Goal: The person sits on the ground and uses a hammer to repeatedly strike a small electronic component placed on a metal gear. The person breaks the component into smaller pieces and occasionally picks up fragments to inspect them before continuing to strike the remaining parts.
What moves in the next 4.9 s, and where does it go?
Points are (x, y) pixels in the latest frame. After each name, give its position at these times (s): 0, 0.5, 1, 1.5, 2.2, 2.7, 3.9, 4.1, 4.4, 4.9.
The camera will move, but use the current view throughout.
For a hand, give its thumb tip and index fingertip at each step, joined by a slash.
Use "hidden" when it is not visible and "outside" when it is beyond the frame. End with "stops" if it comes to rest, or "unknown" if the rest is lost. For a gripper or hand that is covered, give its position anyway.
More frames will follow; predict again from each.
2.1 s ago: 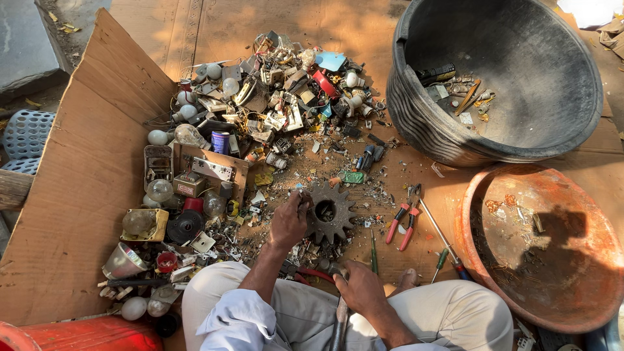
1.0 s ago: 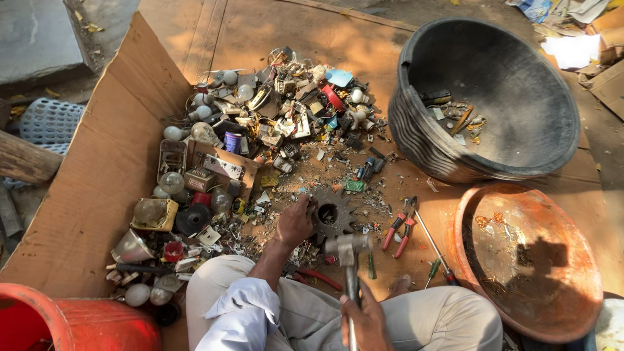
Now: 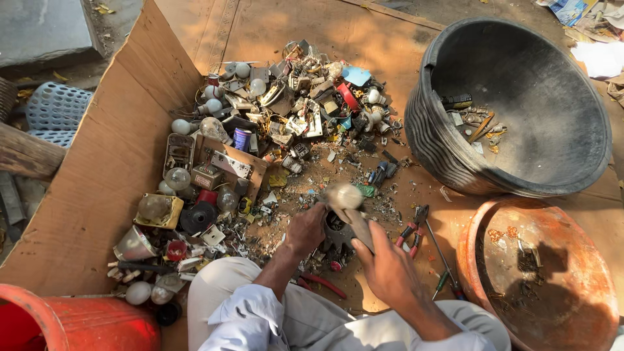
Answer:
steel hammer with dark handle: (357, 222) (406, 223) (450, 232) (436, 231) (355, 222) (363, 222) (375, 257) (375, 256) (375, 255) (382, 230)
right hand: (356, 241)/(371, 220) (377, 241)/(385, 233) (392, 247)/(400, 232) (394, 250)/(399, 240) (367, 242)/(378, 229) (370, 244)/(382, 227) (372, 260)/(370, 268) (372, 259)/(370, 266) (371, 259)/(370, 267) (374, 260)/(384, 240)

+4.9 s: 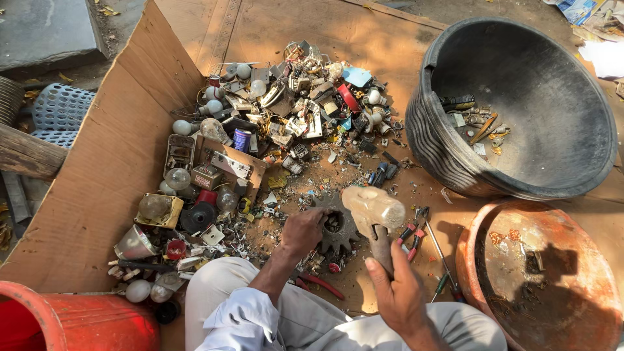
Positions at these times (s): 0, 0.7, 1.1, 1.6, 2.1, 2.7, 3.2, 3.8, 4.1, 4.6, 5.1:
steel hammer with dark handle: (379, 234) (350, 222) (433, 240) (430, 243) (427, 258) (362, 225) (430, 250) (352, 228) (426, 230) (369, 238) (362, 282)
small dark metal electronic component: (321, 214) (316, 208) (317, 213) (319, 213) (320, 215) (318, 213) (320, 214) (321, 215) (323, 217) (320, 215) (307, 214)
left hand: (323, 218)/(325, 210) (320, 217)/(322, 211) (323, 215)/(321, 214) (323, 217)/(322, 212) (322, 218)/(323, 211) (323, 218)/(325, 210) (324, 217)/(324, 213) (324, 219)/(326, 213) (324, 219)/(327, 215) (323, 217)/(325, 209) (300, 202)/(302, 202)
right hand: (371, 265)/(381, 245) (360, 247)/(371, 230) (376, 253)/(386, 240) (374, 252)/(392, 229) (371, 260)/(387, 235) (359, 256)/(369, 243) (369, 251)/(379, 247) (359, 257)/(370, 246) (407, 277)/(407, 263) (368, 265)/(372, 253) (358, 290)/(361, 297)

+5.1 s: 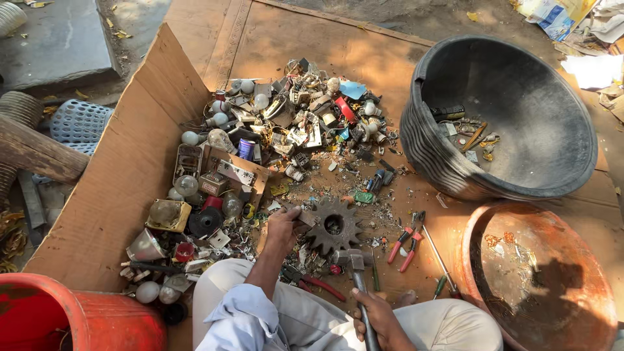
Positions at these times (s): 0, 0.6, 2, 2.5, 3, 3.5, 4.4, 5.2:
steel hammer with dark handle: (359, 283) (339, 304) (339, 311) (339, 302) (340, 304) (337, 295) stops
small dark metal electronic component: (305, 218) (335, 252) (298, 240) (342, 259) (351, 265) (335, 245) (315, 213) (322, 219)
left hand: (298, 206)/(300, 207) (329, 239)/(328, 235) (287, 216)/(292, 226) (342, 248)/(345, 247) (352, 278)/(358, 266) (335, 245)/(337, 243) (318, 219)/(324, 210) (324, 224)/(326, 218)
right hand: (355, 290)/(358, 297) (348, 275)/(347, 269) (362, 274)/(346, 274) (373, 268)/(357, 248) (369, 264)/(354, 248) (342, 252)/(344, 237) (342, 263)/(344, 248) (341, 266)/(345, 253)

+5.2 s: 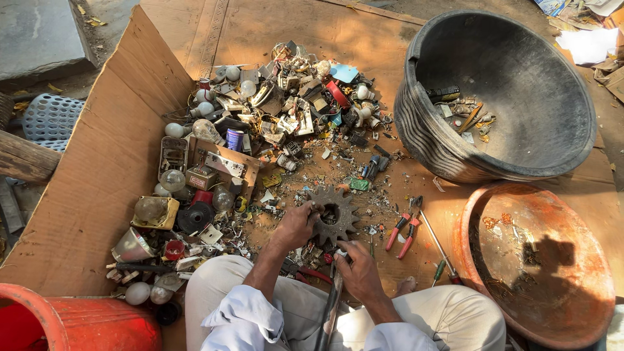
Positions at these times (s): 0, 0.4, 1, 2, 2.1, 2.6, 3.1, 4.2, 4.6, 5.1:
steel hammer with dark handle: (336, 286) (337, 288) (335, 286) (335, 288) (335, 288) (344, 277) (359, 238) (347, 223) (340, 217) (339, 223)
right hand: (337, 256)/(340, 243) (340, 265)/(343, 255) (330, 291)/(343, 278) (330, 292)/(341, 278) (330, 292)/(341, 279) (341, 281)/(338, 285) (361, 258)/(363, 248) (350, 238)/(357, 218) (351, 239)/(356, 220) (352, 244)/(362, 222)

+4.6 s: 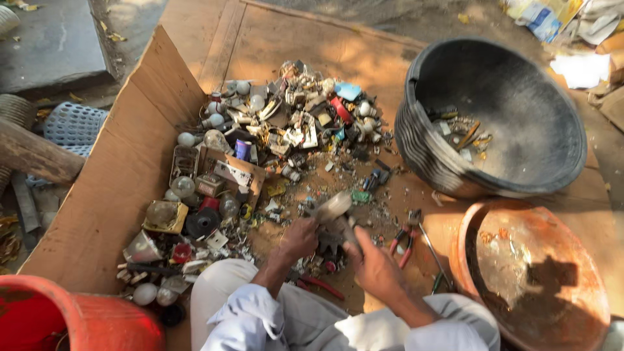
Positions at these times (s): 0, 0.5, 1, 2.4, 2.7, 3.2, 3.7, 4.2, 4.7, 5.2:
steel hammer with dark handle: (345, 228) (344, 235) (351, 237) (369, 310) (363, 307) (367, 297) (367, 297) (362, 300) (368, 291) (354, 256)
small dark metal electronic component: (316, 222) (318, 227) (319, 227) (320, 253) (331, 266) (319, 274) (314, 275) (319, 245) (318, 248) (316, 241)
left hand: (315, 234)/(320, 231) (315, 234)/(321, 229) (321, 235)/(321, 233) (307, 236)/(319, 238) (321, 250)/(327, 254) (309, 245)/(316, 256) (308, 243)/(312, 257) (315, 241)/(314, 236) (322, 249)/(321, 242) (318, 247)/(318, 240)
right hand: (355, 250)/(360, 232) (357, 256)/(366, 235) (361, 259)/(365, 243) (360, 278)/(363, 269) (350, 265)/(343, 260) (322, 287)/(325, 298) (315, 293)/(315, 294) (350, 264)/(361, 249) (359, 285)/(374, 268) (352, 278)/(361, 245)

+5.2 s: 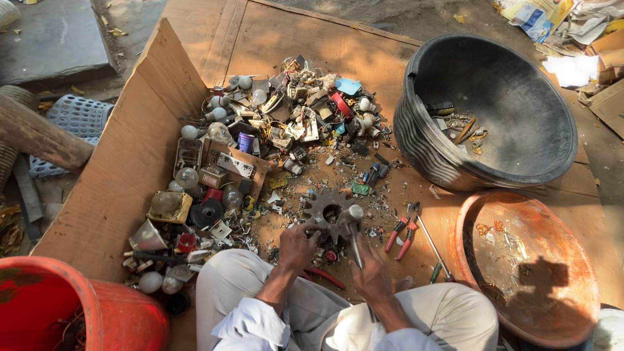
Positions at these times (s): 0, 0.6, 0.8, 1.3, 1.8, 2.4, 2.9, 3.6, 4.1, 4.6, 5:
steel hammer with dark handle: (353, 239) (342, 243) (346, 244) (338, 245) (367, 274) (361, 295) (356, 287) (356, 287) (356, 287) (356, 287) hidden
small dark metal electronic component: (315, 228) (307, 230) (305, 233) (302, 232) (289, 232) (324, 227) (272, 230) (280, 245) (241, 214) (265, 218) (275, 224)
left hand: (318, 233)/(317, 227) (306, 231)/(304, 226) (302, 228)/(300, 225) (299, 230)/(297, 227) (277, 220)/(276, 220) (333, 233)/(335, 224) (276, 218)/(276, 214) (277, 217)/(284, 218) (245, 209)/(252, 216) (261, 211)/(270, 215) (281, 220)/(278, 224)
right hand: (350, 262)/(358, 230) (346, 267)/(346, 236) (345, 265)/(347, 236) (344, 269)/(341, 240) (357, 274)/(360, 265) (356, 264)/(357, 257) (365, 247)/(357, 241) (347, 255)/(344, 252) (291, 250)/(304, 225) (306, 227)/(303, 221) (293, 167)/(301, 154)

